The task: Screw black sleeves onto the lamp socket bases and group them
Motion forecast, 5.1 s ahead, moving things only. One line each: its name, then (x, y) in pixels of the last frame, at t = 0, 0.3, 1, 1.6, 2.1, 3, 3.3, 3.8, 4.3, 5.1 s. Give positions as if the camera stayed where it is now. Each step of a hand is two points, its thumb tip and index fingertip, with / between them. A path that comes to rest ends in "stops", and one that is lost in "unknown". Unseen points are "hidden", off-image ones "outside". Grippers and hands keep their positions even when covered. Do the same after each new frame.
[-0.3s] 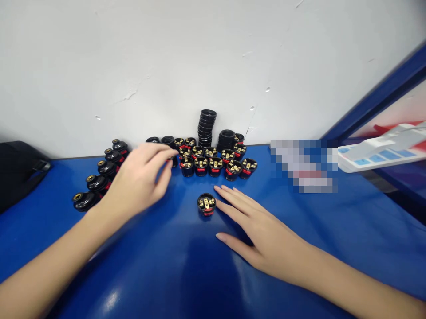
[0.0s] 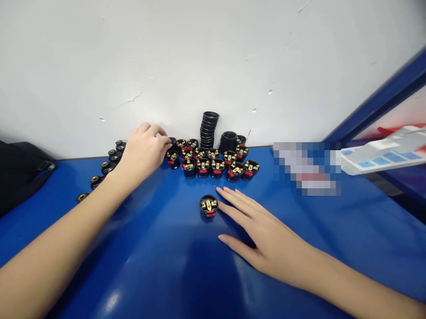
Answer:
black lamp socket base with red switch: (208, 207) (208, 207) (209, 209) (214, 205) (214, 214) (212, 218) (212, 216) (214, 221) (213, 218) (217, 220)
black threaded ring sleeve: (170, 142) (170, 140) (225, 210) (229, 209) (230, 217) (228, 222) (228, 218) (230, 220) stops
left hand: (169, 143)/(169, 146) (169, 141)/(170, 145) (210, 218)/(223, 195) (216, 214)/(214, 196) (219, 199)/(212, 219) (205, 222)/(217, 221) (212, 222)/(214, 194) (207, 225)/(218, 216) (207, 228)/(212, 200) (206, 222)/(220, 218)
right hand: (222, 234)/(213, 203) (223, 233)/(215, 202) (227, 224)/(228, 220) (228, 220)/(226, 201) (229, 223)/(227, 214) (224, 239)/(222, 213) (227, 232)/(225, 210) (226, 234)/(223, 212) (224, 233)/(222, 209) (224, 227)/(226, 215)

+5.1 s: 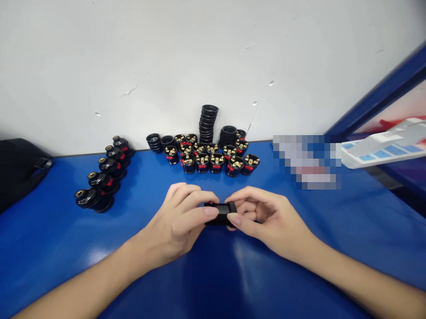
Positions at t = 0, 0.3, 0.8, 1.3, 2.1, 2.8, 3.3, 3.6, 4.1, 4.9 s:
left hand: (206, 216)/(219, 211) (210, 219)/(215, 189) (217, 222)/(221, 198) (229, 236)/(223, 202) (210, 217)/(216, 190) (208, 218)/(212, 189) (207, 215)/(214, 192) (216, 227)/(213, 197) (205, 216)/(209, 198) (212, 222)/(202, 222)

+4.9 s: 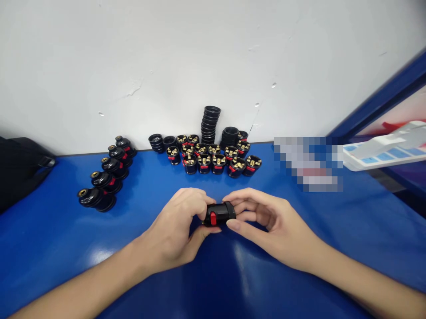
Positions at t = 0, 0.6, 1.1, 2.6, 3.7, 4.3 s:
black lamp socket base with red switch: (215, 214) (223, 210) (221, 214) (223, 207) (220, 204) (218, 201)
black threaded ring sleeve: (230, 211) (222, 219) (214, 218) (216, 212) (234, 207) (230, 200)
black domed socket cap: (156, 139) (156, 139) (156, 139) (189, 191) (205, 202) (203, 202)
left hand: (214, 223)/(205, 222) (211, 218)/(211, 202) (182, 173)/(188, 166) (190, 194)/(190, 198) (209, 204)/(213, 197) (212, 211)/(212, 195)
right hand: (226, 222)/(223, 205) (225, 218)/(220, 202) (221, 223)/(219, 207) (225, 214)/(223, 202) (228, 213)/(219, 199) (225, 208)/(223, 193)

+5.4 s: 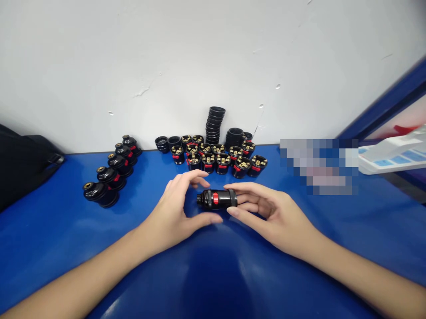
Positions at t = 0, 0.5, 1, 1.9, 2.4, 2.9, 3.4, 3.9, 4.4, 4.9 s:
black lamp socket base with red switch: (219, 199) (221, 199) (220, 200) (221, 200) (202, 194) (144, 153) (142, 148) stops
black threaded ring sleeve: (233, 198) (234, 198) (233, 199) (231, 204) (204, 200) (170, 172) (147, 153) stops
black domed socket cap: (204, 199) (207, 200) (206, 197) (207, 194) (199, 186) (141, 148) (141, 142) stops
black lamp socket base with red switch: (178, 154) (178, 154) (178, 154) (178, 154) (178, 154) (178, 154) (178, 154) (178, 154) (179, 156) (183, 175)
left hand: (216, 211)/(208, 177) (210, 210)/(209, 186) (213, 208)/(212, 190) (211, 208)/(213, 191) (195, 198)/(207, 182) (163, 174)/(158, 160) (167, 174)/(159, 162) (172, 171)/(164, 148) (179, 175)/(180, 152) (179, 185)/(185, 177)
right hand: (227, 210)/(223, 190) (227, 209)/(223, 191) (227, 211)/(224, 192) (225, 217)/(221, 196) (225, 220)/(213, 201) (227, 219)/(214, 203) (228, 219)/(214, 207) (228, 220)/(214, 209) (228, 219)/(215, 210) (225, 228)/(215, 194)

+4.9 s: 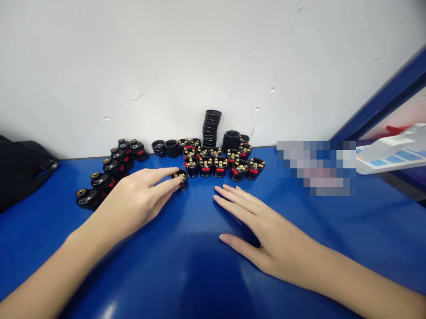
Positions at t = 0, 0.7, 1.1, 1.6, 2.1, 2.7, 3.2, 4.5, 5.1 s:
black lamp socket base with red switch: (180, 180) (211, 204) (211, 204) (211, 204) (211, 204) (215, 206) (219, 213) (219, 207) (217, 214)
black threaded ring sleeve: (171, 144) (171, 144) (171, 144) (221, 195) (235, 206) (232, 207) (235, 215) (234, 208) (233, 216)
left hand: (176, 190)/(182, 181) (172, 163)/(174, 155) (169, 145)/(171, 148) (202, 197)/(219, 201) (214, 215)/(216, 177) (217, 218)/(220, 193) (226, 206)/(223, 213) (217, 212)/(217, 203) (221, 194)/(211, 225)
right hand: (224, 234)/(214, 198) (225, 234)/(216, 197) (225, 234)/(215, 197) (233, 221)/(227, 194) (228, 221)/(230, 209) (228, 219)/(229, 199) (233, 222)/(231, 210) (226, 220)/(228, 205) (231, 229)/(229, 212)

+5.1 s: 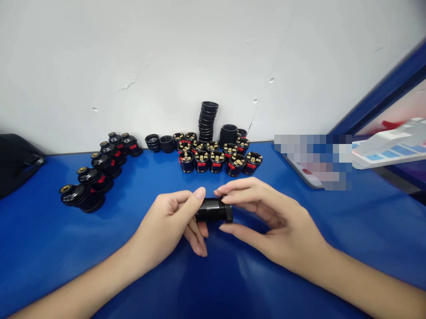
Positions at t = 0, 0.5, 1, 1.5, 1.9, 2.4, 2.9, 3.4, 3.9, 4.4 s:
black threaded ring sleeve: (228, 211) (227, 207) (227, 203) (224, 203) (227, 199) (225, 201) stops
left hand: (216, 188)/(205, 221) (214, 190)/(207, 208) (209, 214)/(212, 199) (203, 202)/(209, 188) (210, 211)/(204, 182) (213, 217)/(208, 182) (214, 211)/(202, 172) (213, 210)/(206, 174) (211, 206)/(204, 176) (214, 215)/(204, 176)
right hand: (226, 225)/(224, 207) (226, 219)/(225, 202) (221, 216)/(222, 196) (221, 214)/(219, 195) (223, 209)/(220, 193) (224, 212)/(222, 194) (222, 210)/(222, 194) (221, 211)/(222, 195) stops

